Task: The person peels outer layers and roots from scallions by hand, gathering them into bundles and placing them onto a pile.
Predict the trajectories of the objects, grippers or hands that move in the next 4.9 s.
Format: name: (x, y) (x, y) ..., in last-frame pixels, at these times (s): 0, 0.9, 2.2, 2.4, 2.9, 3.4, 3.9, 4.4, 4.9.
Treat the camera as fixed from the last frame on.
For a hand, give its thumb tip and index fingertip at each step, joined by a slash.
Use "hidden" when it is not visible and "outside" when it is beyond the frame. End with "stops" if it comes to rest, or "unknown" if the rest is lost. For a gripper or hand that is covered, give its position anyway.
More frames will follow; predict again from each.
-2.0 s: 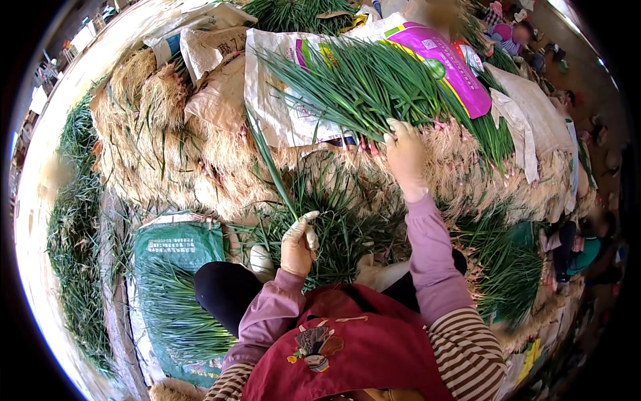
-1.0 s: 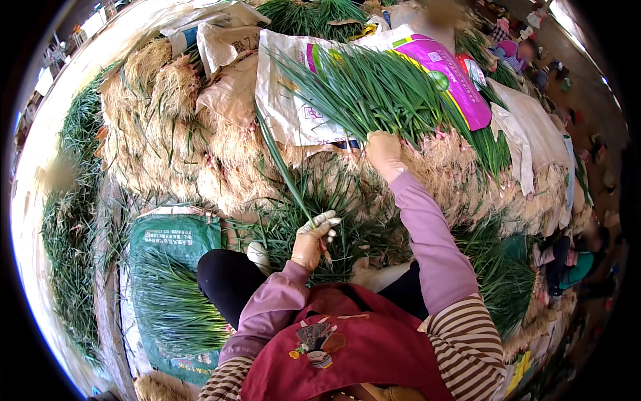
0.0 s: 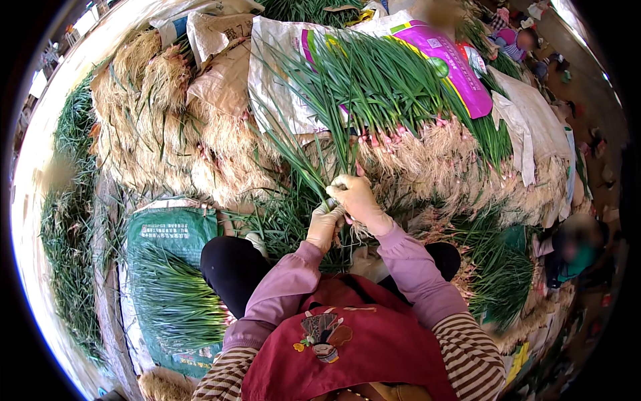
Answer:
bunch of scallions: (311, 180) (312, 194) (298, 182) (308, 189) stops
scallion with pink bulb: hidden hidden hidden hidden hidden hidden (353, 129) (320, 162) hidden
left hand: (344, 206)/(344, 209) (335, 207)/(339, 213) (322, 201)/(327, 194) (332, 206)/(335, 200) (332, 212)/(335, 211) (331, 208)/(336, 204) (337, 202)/(338, 195) (334, 206)/(339, 204) (334, 202)/(338, 196)
right hand: (328, 192)/(331, 192) (337, 200)/(339, 202) (371, 143)/(371, 148) (340, 222)/(344, 220) (350, 208)/(344, 202) (386, 152)/(391, 153) (366, 181)/(370, 182) (376, 165)/(373, 161) (388, 167)/(391, 164)

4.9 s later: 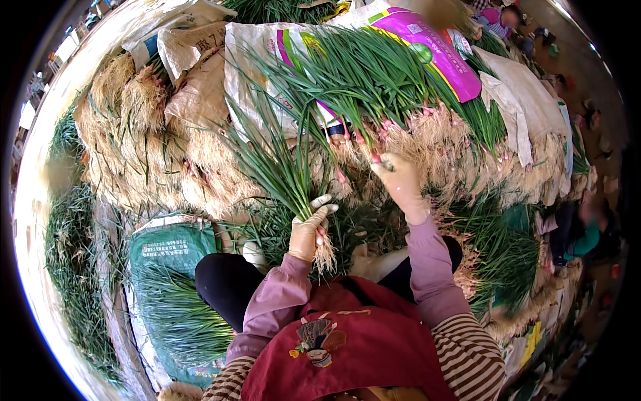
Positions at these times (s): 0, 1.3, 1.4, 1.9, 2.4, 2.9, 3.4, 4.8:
bunch of scallions: (295, 194) (281, 193) (279, 193) (288, 196) (292, 196) (292, 199) (273, 201) (272, 194)
scallion with pale bulb: hidden hidden hidden (321, 165) (320, 165) (320, 166) (306, 159) hidden
left hand: (324, 205)/(329, 198) (310, 206)/(314, 199) (310, 206)/(314, 199) (313, 203)/(321, 207) (320, 211)/(323, 210) (319, 211)/(325, 208) (307, 212)/(308, 207) (304, 205)/(302, 193)
right hand: (378, 163)/(381, 160) (373, 116)/(380, 98) (359, 124)/(366, 109) (326, 203)/(327, 211) (326, 177)/(323, 184) (332, 203)/(330, 207) (328, 214)/(335, 211) (331, 139)/(335, 141)

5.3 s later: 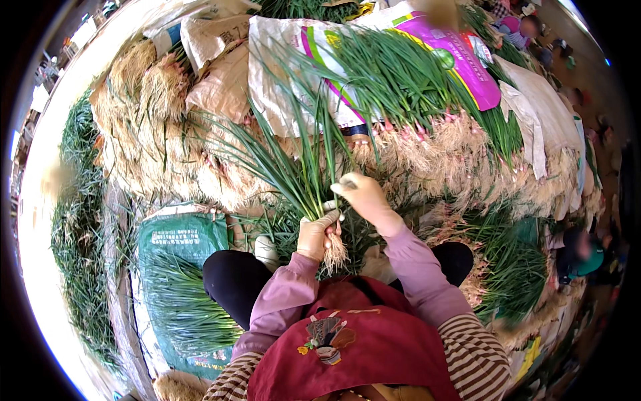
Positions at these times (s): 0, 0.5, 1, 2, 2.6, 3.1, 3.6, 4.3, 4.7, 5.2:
bunch of scallions: (304, 194) (294, 195) (309, 197) (313, 193) (289, 190) (320, 193) (317, 198) (317, 147) (277, 108) (300, 148)
left hand: (335, 211)/(336, 207) (327, 203)/(330, 206) (342, 206)/(333, 188) (337, 211)/(340, 218) (321, 206)/(326, 199) (353, 212)/(353, 208) (350, 218)/(350, 216) (353, 156)/(354, 163) (308, 117)/(313, 123) (330, 169)/(335, 163)
right hand: (339, 187)/(342, 189) (374, 152)/(377, 152) (355, 209)/(356, 206) (342, 213)/(339, 213) (409, 132)/(412, 119) (359, 229)/(367, 225) (366, 217)/(368, 219) (411, 134)/(415, 128) (407, 125)/(404, 126) (394, 112)/(397, 114)

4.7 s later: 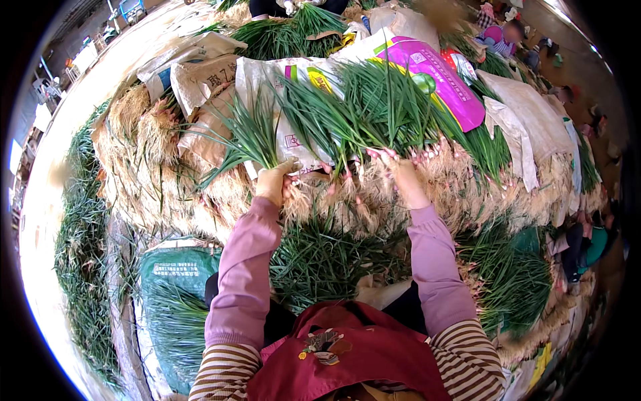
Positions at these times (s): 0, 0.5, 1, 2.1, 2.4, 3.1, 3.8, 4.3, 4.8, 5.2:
bunch of scallions: (262, 150) (284, 188) (301, 210) (305, 210) (293, 207) (301, 213) (296, 208) (309, 207) (306, 209) (263, 206)
thick scallion with red bulb: hidden hidden hidden hidden hidden hidden (333, 119) (340, 165) (350, 171) (344, 137)
left hand: (291, 158)/(297, 163) (313, 207)/(318, 201) (335, 225)/(338, 231) (335, 225)/(337, 231) (327, 221)/(327, 222) (333, 226)/(335, 231) (327, 223)/(328, 216) (340, 221)/(341, 232) (334, 223)/(339, 229) (279, 233)/(288, 220)
right hand: (388, 158)/(386, 158) (374, 146)/(378, 148) (331, 206)/(335, 208) (339, 214)/(341, 218) (358, 195)/(365, 201) (331, 213)/(336, 214) (348, 153)/(356, 154) (348, 206)/(351, 208) (376, 230)/(391, 213) (341, 176)/(343, 177)

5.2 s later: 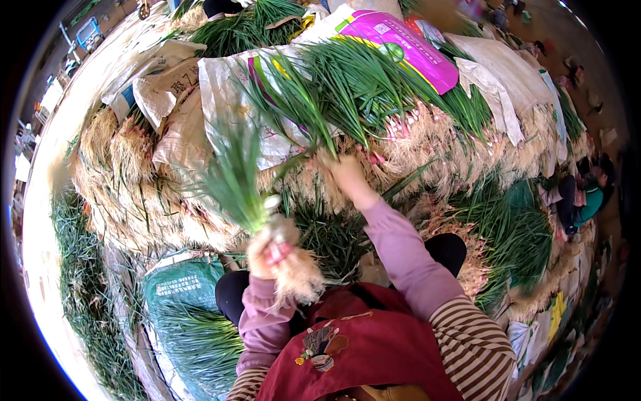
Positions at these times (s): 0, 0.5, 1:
bunch of scallions: (245, 206) (222, 207) (306, 211)
thick scallion with red bulb: (316, 118) (295, 117) hidden
left hand: (266, 231)/(273, 215) (253, 222)/(260, 206) (332, 222)/(339, 230)
right hand: (320, 159)/(323, 160) (397, 140)/(401, 137) (361, 237)/(359, 236)

